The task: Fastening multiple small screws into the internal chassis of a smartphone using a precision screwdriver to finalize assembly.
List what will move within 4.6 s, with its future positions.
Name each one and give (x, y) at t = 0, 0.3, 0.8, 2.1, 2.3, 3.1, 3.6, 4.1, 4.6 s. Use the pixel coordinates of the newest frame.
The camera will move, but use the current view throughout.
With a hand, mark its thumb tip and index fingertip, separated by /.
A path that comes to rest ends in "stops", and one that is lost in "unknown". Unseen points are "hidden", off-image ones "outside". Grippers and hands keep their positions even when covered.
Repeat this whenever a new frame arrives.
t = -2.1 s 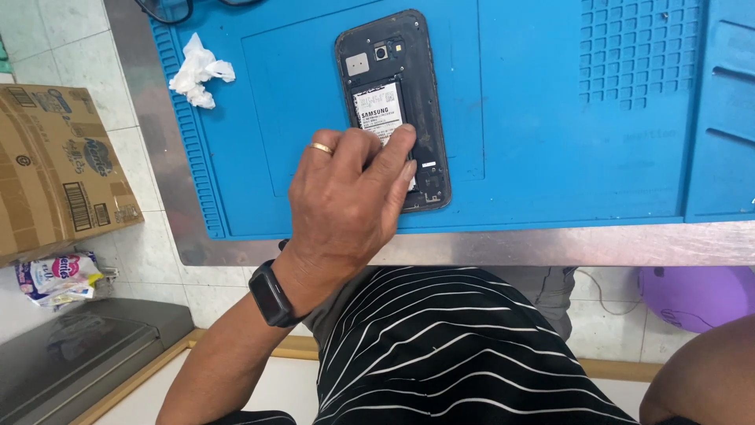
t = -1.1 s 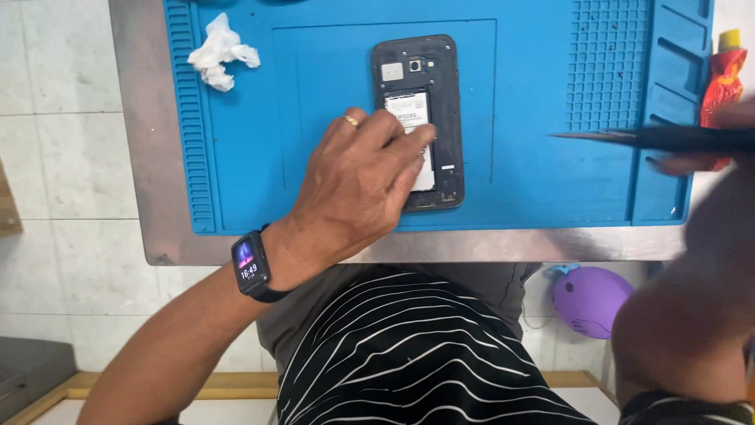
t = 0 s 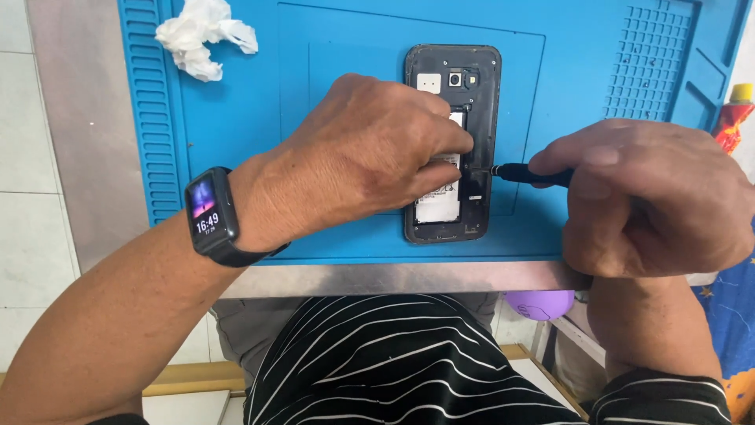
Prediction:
black precision screwdriver: (554, 177) (552, 176) (520, 183) (529, 154) (536, 159) (537, 151) (541, 144) (528, 166) hidden
left hand: (448, 167)/(440, 165) (444, 166)/(440, 165) (442, 165)/(436, 171) (425, 157)/(428, 168) (425, 156)/(407, 167) (430, 157)/(429, 167) (424, 160)/(419, 170) (423, 164)/(436, 165) (430, 182)/(455, 165)
right hand: (610, 148)/(591, 161) (609, 147)/(585, 161) (564, 175)/(556, 192) (500, 145)/(514, 112) (490, 133)/(521, 121) (523, 135)/(532, 91) (516, 140)/(541, 83) (514, 153)/(515, 104) (526, 205)/(532, 175)

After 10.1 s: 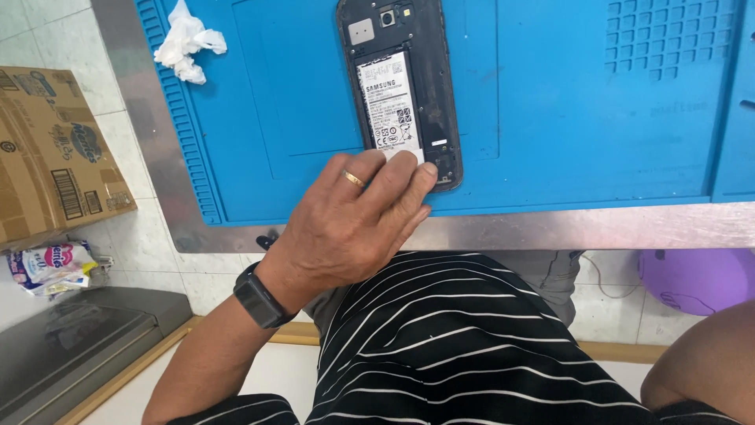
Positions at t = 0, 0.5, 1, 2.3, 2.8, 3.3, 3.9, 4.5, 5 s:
black precision screwdriver: hidden hidden (515, 166) (420, 180) (433, 188) (456, 191) (477, 174) (448, 180) (432, 179)
left hand: (433, 204)/(430, 170) (414, 201)/(415, 170) (406, 199)/(377, 159) (408, 185)/(376, 156) (400, 183)/(370, 157) (399, 185)/(370, 163) (364, 175)/(362, 187) (368, 174)/(363, 185) (372, 175)/(363, 181)

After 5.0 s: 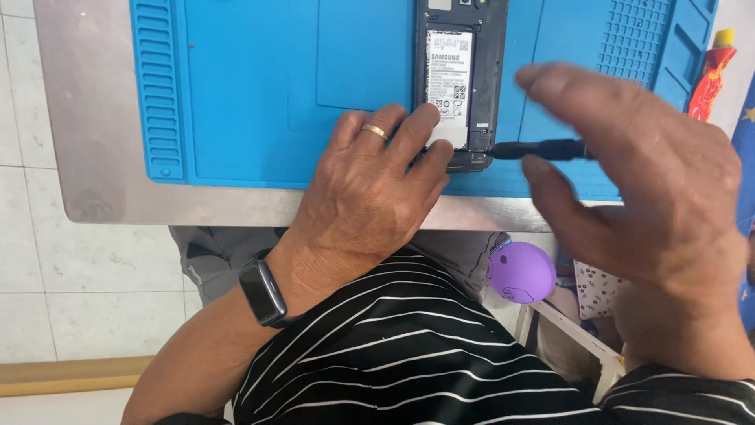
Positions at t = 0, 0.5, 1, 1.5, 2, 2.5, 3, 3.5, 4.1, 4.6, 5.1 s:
black precision screwdriver: (545, 150) (545, 145) (544, 141) (551, 138) (535, 147) (512, 142) (519, 129) (520, 141) (543, 161) (667, 156) (729, 154)
left hand: (446, 146)/(431, 151) (442, 157)/(429, 134) (442, 167)/(425, 115) (442, 166)/(423, 123) (444, 161)/(427, 122) (444, 162)/(431, 123) (445, 172)/(434, 131) (445, 160)/(431, 129) (439, 159)/(426, 129) (444, 153)/(431, 126) (445, 162)/(449, 127)
right hand: (532, 138)/(539, 82) (507, 152)/(526, 86) (521, 144)/(526, 85) (506, 134)/(538, 83) (509, 142)/(525, 115) (527, 166)/(529, 138) (508, 180)/(531, 132) (526, 209)/(545, 110) (516, 167)/(531, 113) unknown

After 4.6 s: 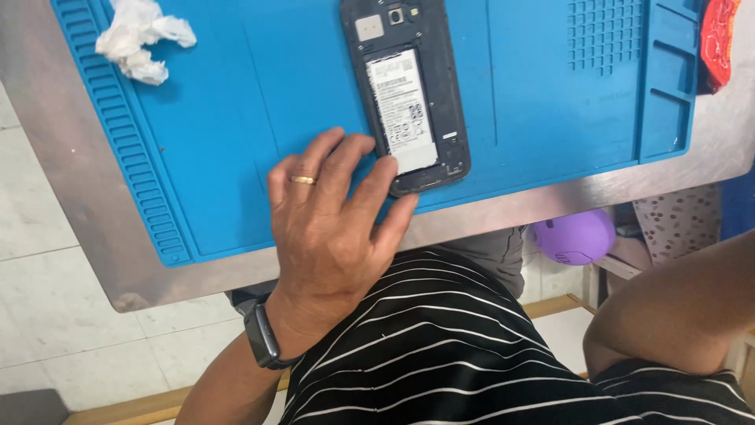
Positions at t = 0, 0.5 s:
black precision screwdriver: (687, 106) outside
left hand: (415, 183)/(390, 166) (416, 193)/(408, 163)

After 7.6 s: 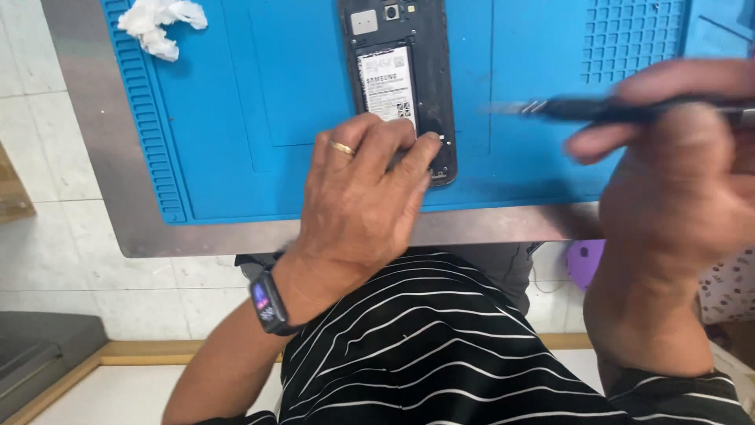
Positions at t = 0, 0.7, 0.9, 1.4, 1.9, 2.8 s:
black precision screwdriver: (625, 111) (543, 132) (543, 132) (540, 133) (520, 149) (505, 119)
left hand: (421, 160)/(431, 139) (419, 163)/(425, 150) (417, 161)/(424, 148) (419, 162)/(425, 150) (417, 164)/(422, 153) (416, 161)/(413, 158)
right hand: (695, 97)/(639, 91) (581, 112)/(610, 75) (577, 119)/(610, 76) (570, 123)/(603, 78) (504, 137)/(529, 113) (471, 125)/(495, 62)

